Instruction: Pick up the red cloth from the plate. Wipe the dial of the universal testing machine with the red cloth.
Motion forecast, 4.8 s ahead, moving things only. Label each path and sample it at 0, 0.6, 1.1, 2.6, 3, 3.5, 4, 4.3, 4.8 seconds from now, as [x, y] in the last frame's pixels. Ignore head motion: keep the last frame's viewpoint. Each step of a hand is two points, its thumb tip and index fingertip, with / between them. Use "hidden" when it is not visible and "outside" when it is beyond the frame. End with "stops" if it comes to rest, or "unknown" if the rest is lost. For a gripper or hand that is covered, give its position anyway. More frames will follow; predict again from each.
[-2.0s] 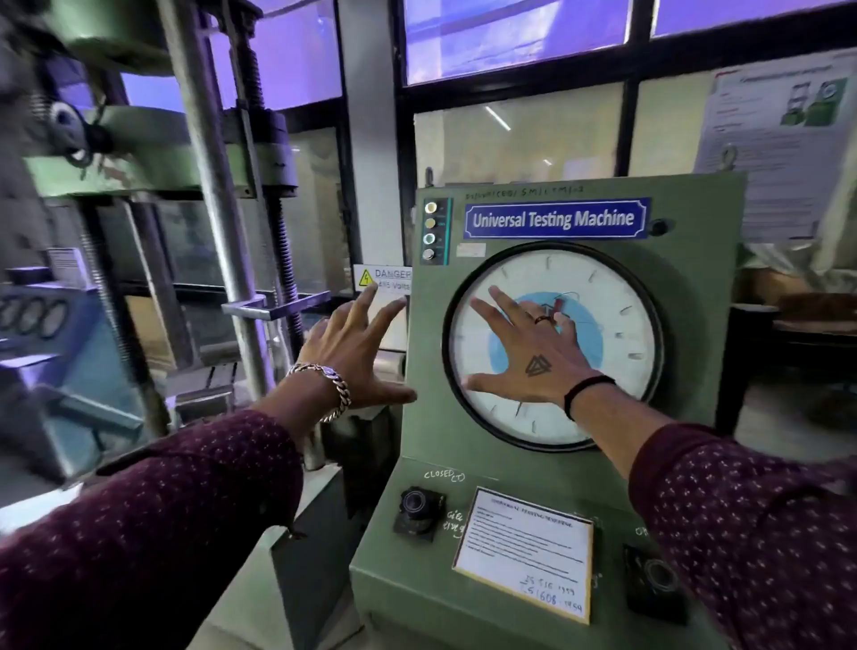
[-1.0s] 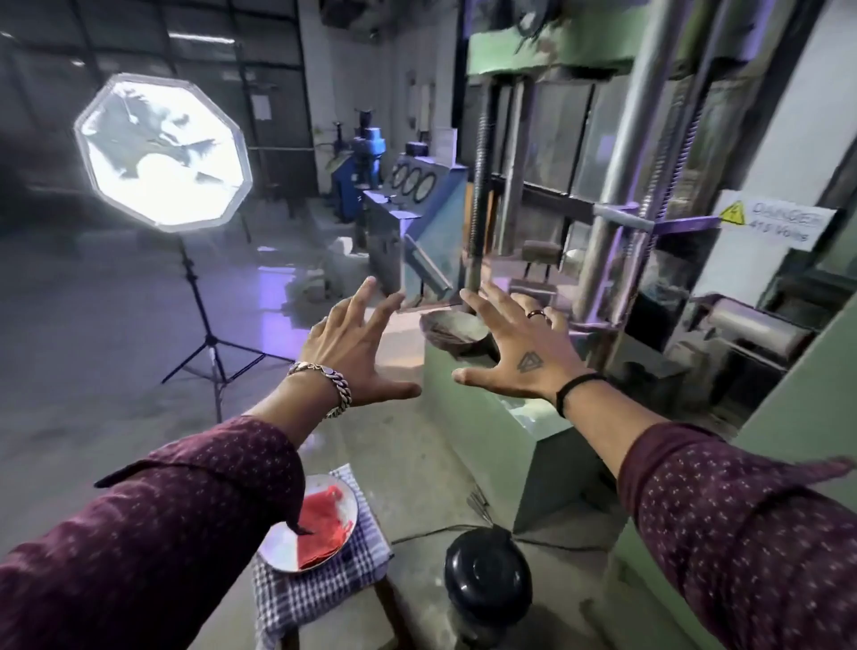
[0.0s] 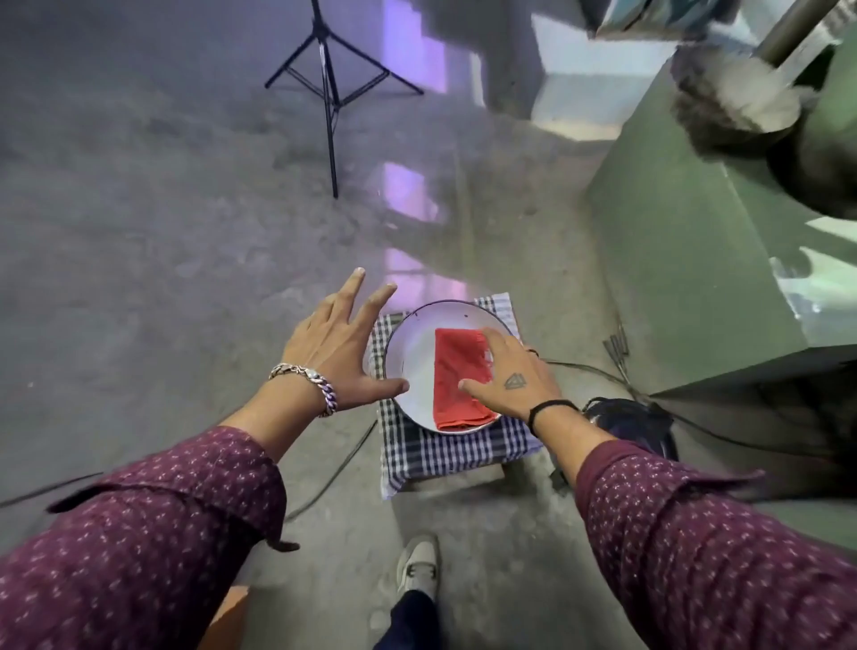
red cloth: [461, 377] [468, 365] [744, 237] hidden hidden hidden hidden hidden hidden
left hand: [413, 386]/[394, 278] [414, 380]/[410, 295] [684, 289]/[735, 89] unknown
right hand: [458, 383]/[482, 327] [463, 354]/[466, 362] [788, 218]/[816, 173] unknown

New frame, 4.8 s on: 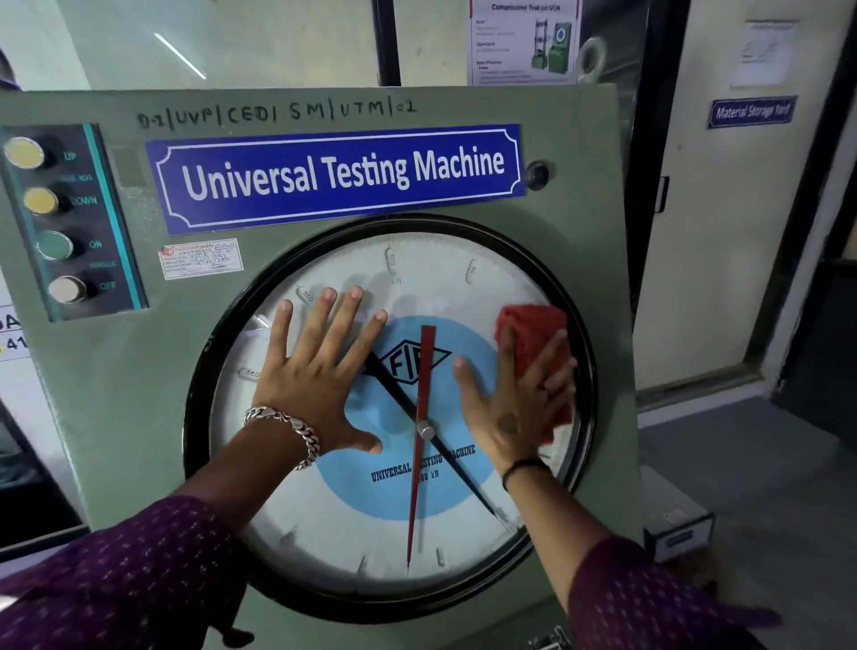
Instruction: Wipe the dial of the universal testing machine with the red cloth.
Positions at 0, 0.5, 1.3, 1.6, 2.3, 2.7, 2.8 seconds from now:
red cloth: [534, 362] [534, 360] [467, 338] [417, 316] [412, 346] [349, 455] [277, 529]
left hand: [373, 459]/[372, 315] [374, 457]/[371, 314] [384, 451]/[303, 336] [386, 448]/[301, 335] [375, 486]/[302, 339] outside/[158, 494] outside/[11, 615]
right hand: [457, 360]/[500, 325] [451, 355]/[493, 317] [426, 402]/[428, 333] [372, 386]/[373, 307] [482, 380]/[406, 339] [400, 487]/[308, 465] [347, 549]/[243, 535]

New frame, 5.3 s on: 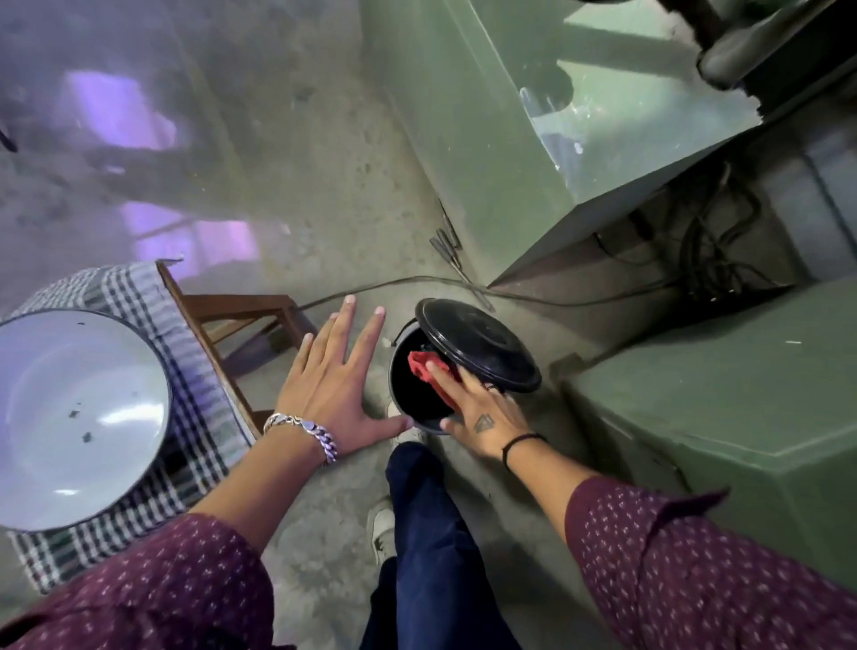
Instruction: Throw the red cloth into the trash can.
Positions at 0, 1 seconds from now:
red cloth: [433, 371] outside
right hand: [444, 425]/[431, 360] [425, 339]/outside

